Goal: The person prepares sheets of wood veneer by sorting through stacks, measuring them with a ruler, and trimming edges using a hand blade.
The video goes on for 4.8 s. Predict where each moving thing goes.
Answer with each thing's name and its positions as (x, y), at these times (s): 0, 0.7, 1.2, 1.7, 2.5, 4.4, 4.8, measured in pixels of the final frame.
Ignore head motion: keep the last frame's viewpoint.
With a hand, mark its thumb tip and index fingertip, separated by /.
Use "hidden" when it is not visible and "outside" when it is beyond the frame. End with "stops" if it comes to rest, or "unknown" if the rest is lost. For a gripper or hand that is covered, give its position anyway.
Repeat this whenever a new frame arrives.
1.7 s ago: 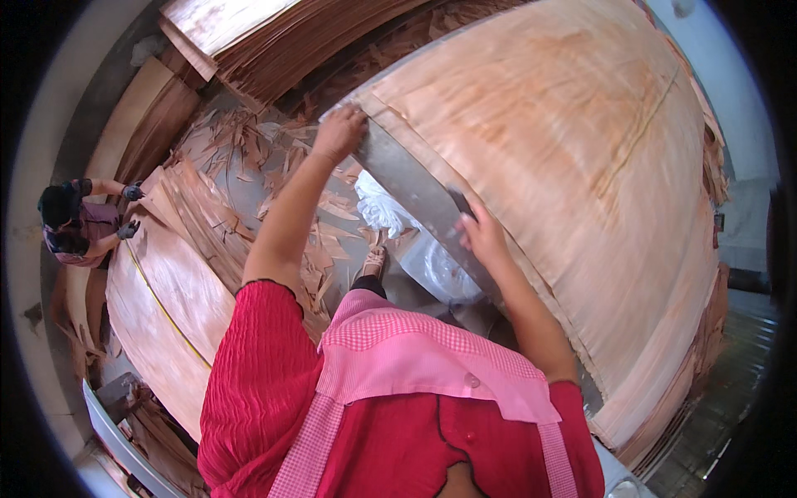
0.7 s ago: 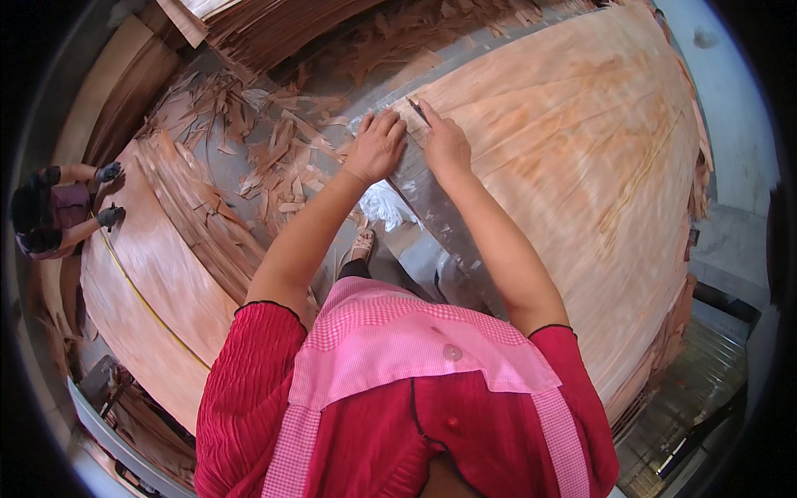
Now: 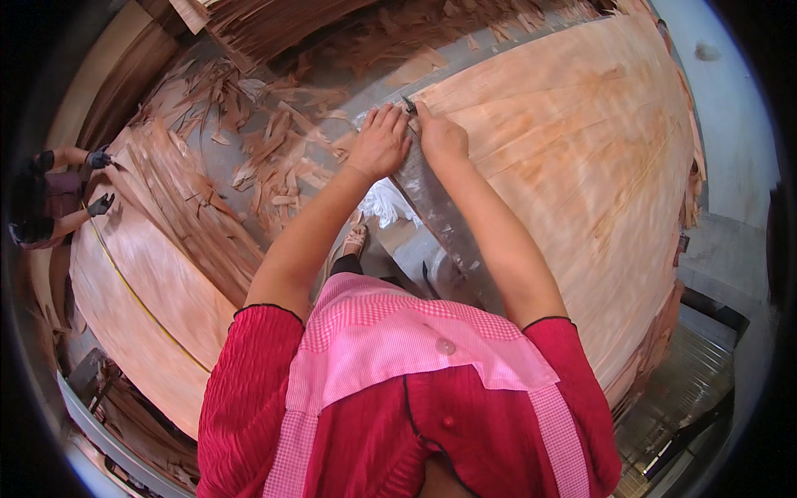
black utility knife: (411, 107) (454, 164) (477, 209) (503, 250) (535, 310) (555, 370) (556, 380)
left hand: (408, 138)/(405, 115) (428, 145)/(446, 126) (464, 184)/(480, 168) (488, 233)/(508, 222) (511, 272)/(528, 267) (550, 365)/(562, 359) (552, 369)/(563, 364)
right hand: (426, 123)/(422, 105) (469, 191)/(464, 165) (491, 234)/(488, 216) (508, 264)/(507, 251) (538, 321)/(538, 311) (557, 378)/(559, 369) (558, 386)/(559, 378)

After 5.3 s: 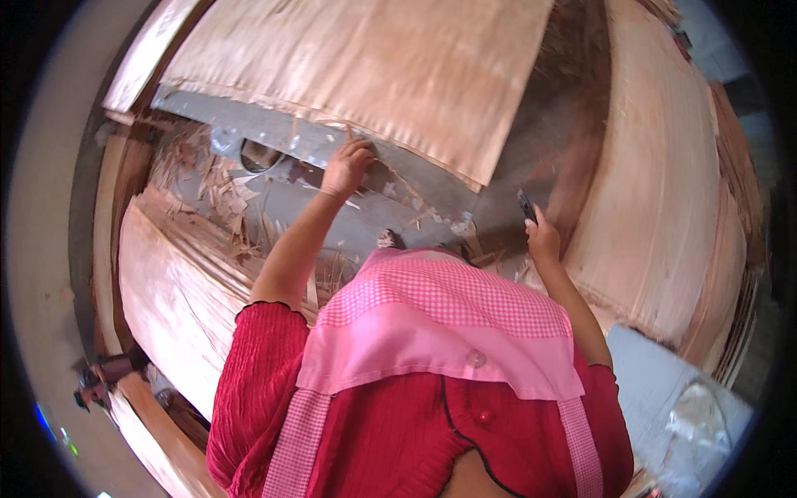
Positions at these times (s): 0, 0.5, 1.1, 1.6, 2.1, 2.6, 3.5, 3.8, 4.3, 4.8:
black utility knife: (527, 208) (522, 186) (494, 196) (477, 186) (518, 222) (483, 193) (263, 201) (241, 181) (223, 142) (213, 137)
thin veneer offcut strip: (389, 168) (257, 246) hidden hidden hidden hidden hidden hidden hidden hidden
long veneer offcut strip: hidden hidden (431, 158) (379, 212) (350, 229) (323, 244) (238, 201) (226, 179) (215, 136) (221, 135)
left hand: (371, 160)/(371, 154) (290, 302)/(290, 305) (310, 229)/(310, 216) (410, 169)/(416, 134) (385, 203)/(379, 175) (314, 232)/(314, 216) (189, 195)/(212, 176) (185, 181)/(209, 162) (184, 146)/(202, 125) (185, 91)/(185, 88)
right hand: (530, 221)/(535, 205) (519, 199)/(518, 192) (501, 202)/(503, 194) (488, 195)/(490, 191) (513, 231)/(519, 221) (478, 200)/(487, 197) (250, 218)/(255, 211) (229, 182)/(234, 185) (213, 142)/(217, 138) (209, 132)/(215, 129)

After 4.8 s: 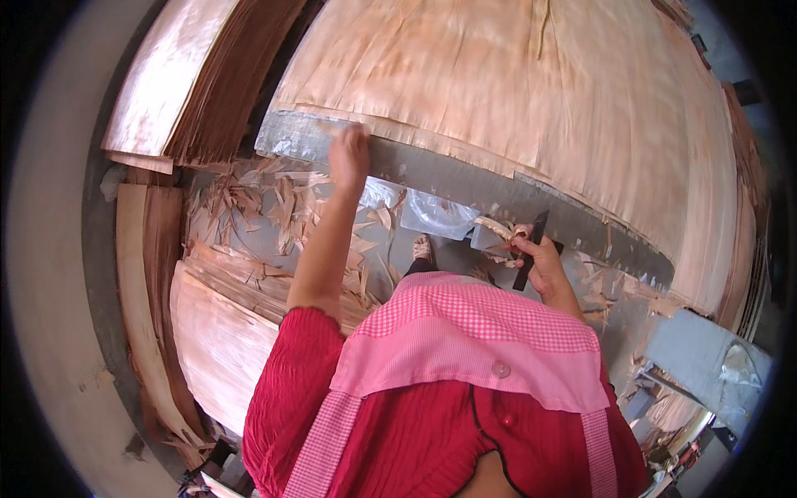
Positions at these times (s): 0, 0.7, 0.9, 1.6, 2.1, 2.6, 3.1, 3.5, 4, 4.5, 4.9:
black utility knife: (532, 248) (545, 266) (550, 273) (634, 375) (679, 352) hidden hidden hidden (703, 143) (689, 23) outside
long veneer offcut strip: (498, 229) (514, 248) (518, 257) (632, 341) (669, 342) (668, 375) hidden hidden hidden hidden hidden
left hand: (366, 135)/(362, 129) (384, 271)/(384, 270) (506, 232)/(512, 228) (645, 340)/(650, 340) (679, 341)/(682, 340) (694, 306)/(694, 303) (681, 274)/(678, 271) (688, 191)/(686, 186) (702, 96)/(699, 88) (684, 18)/(683, 17) outside
right hand: (518, 238)/(518, 231) (533, 256)/(531, 249) (537, 269)/(538, 258) (644, 368)/(645, 361) (679, 349)/(677, 349) (690, 382)/(688, 385) (678, 278)/(675, 280) (699, 221)/(697, 224) (702, 135)/(700, 137) (690, 24)/(685, 20) outside

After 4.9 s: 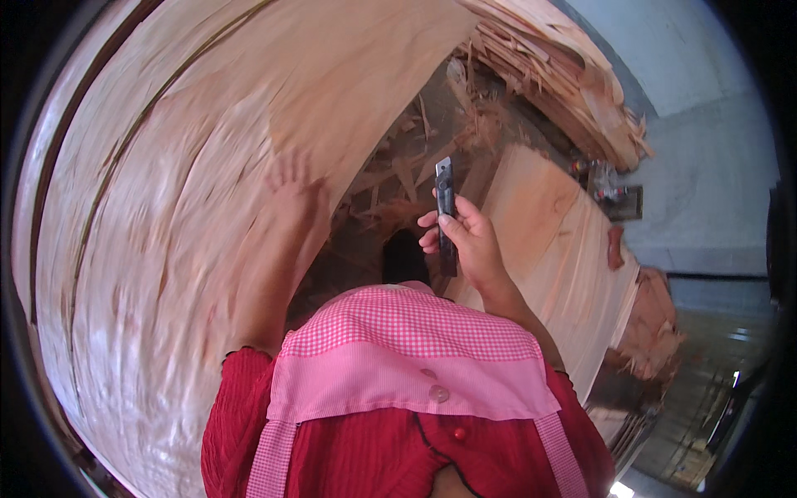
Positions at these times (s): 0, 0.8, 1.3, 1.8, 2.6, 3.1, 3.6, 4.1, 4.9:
black utility knife: (446, 214) (510, 21) outside outside outside outside outside outside outside
large wood veneer sheet: (193, 187) (193, 187) (193, 187) (193, 187) (193, 187) (193, 187) outside outside outside
long bamboo stick: (135, 127) (135, 127) (135, 127) (135, 127) outside outside outside outside outside
left hand: (317, 181)/(303, 156) (505, 13)/(497, 13) outside outside outside outside outside outside outside
right hand: (444, 215)/(434, 201) (512, 24)/(504, 22) outside outside outside outside outside outside outside

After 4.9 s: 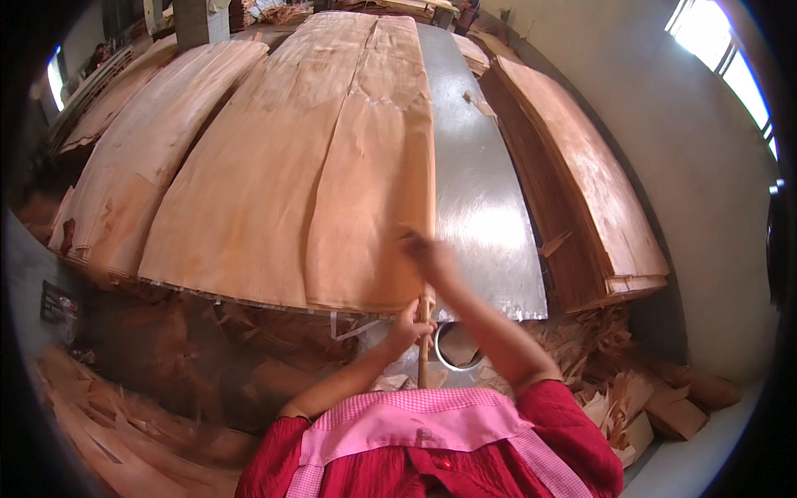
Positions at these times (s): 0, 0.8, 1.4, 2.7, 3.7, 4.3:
black utility knife: (412, 239) (581, 268) (650, 265) (677, 277) (663, 277) (666, 276)
large wood veneer sheet: (318, 162) (471, 181) (612, 207) (655, 222) (634, 220) (635, 242)
long bamboo stick: (425, 336) (577, 323) (643, 303) (678, 293) (669, 295) (671, 296)
left hand: (433, 326)/(433, 307) (349, 322)/(361, 289) (522, 265)/(506, 261) (631, 268)/(624, 267) (616, 282)/(609, 286) (619, 275)/(612, 279)
right hand: (405, 253)/(407, 234) (568, 276)/(569, 282) (644, 266)/(643, 271) (673, 276)/(674, 278) (660, 278)/(660, 280) (662, 278)/(662, 280)

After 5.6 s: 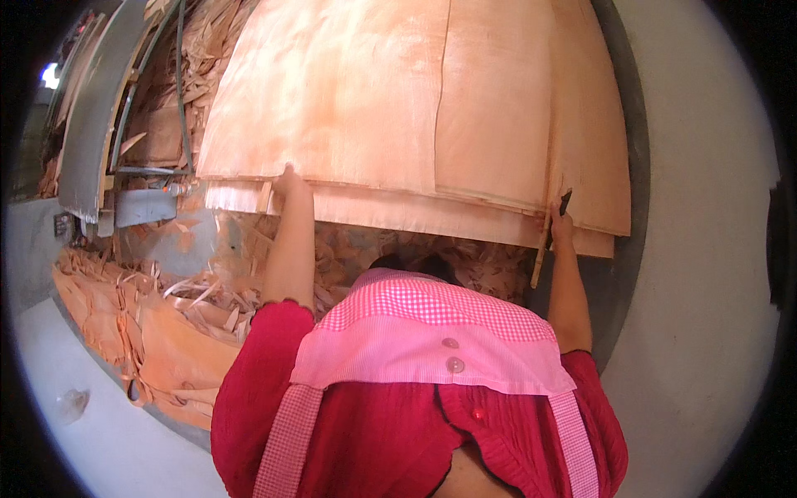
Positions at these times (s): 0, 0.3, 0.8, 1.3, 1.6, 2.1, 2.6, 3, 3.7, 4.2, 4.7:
black utility knife: (564, 204) (560, 199) (549, 101) (626, 163) (627, 182) (620, 193) (617, 187) (638, 196) (555, 141) (549, 209) (552, 223)
large wood veneer sheet: (392, 81) (398, 80) (450, 29) (492, 29) (489, 27) (497, 29) (514, 34) (513, 45) (516, 24) (514, 28) (557, 48)
long bamboo stick: (540, 255) (538, 254) (604, 103) stops
left hand: (294, 166)/(288, 171) (434, 165)/(421, 157) (542, 160)/(536, 143) (468, 190)/(459, 165) (467, 191)/(459, 166) (466, 192)/(459, 167) (465, 192)/(458, 166) (466, 193)/(459, 166) (553, 106)/(543, 93) (477, 120)/(473, 106) (578, 128)/(581, 116)
right hand: (553, 206)/(552, 211) (553, 204)/(548, 207) (551, 111)/(553, 113) (621, 165)/(621, 163) (625, 180)/(627, 180) (615, 191)/(615, 195) (618, 196)/(621, 191) (632, 195)/(633, 192) (555, 151)/(557, 131) (544, 215)/(544, 210) (549, 227)/(551, 222)

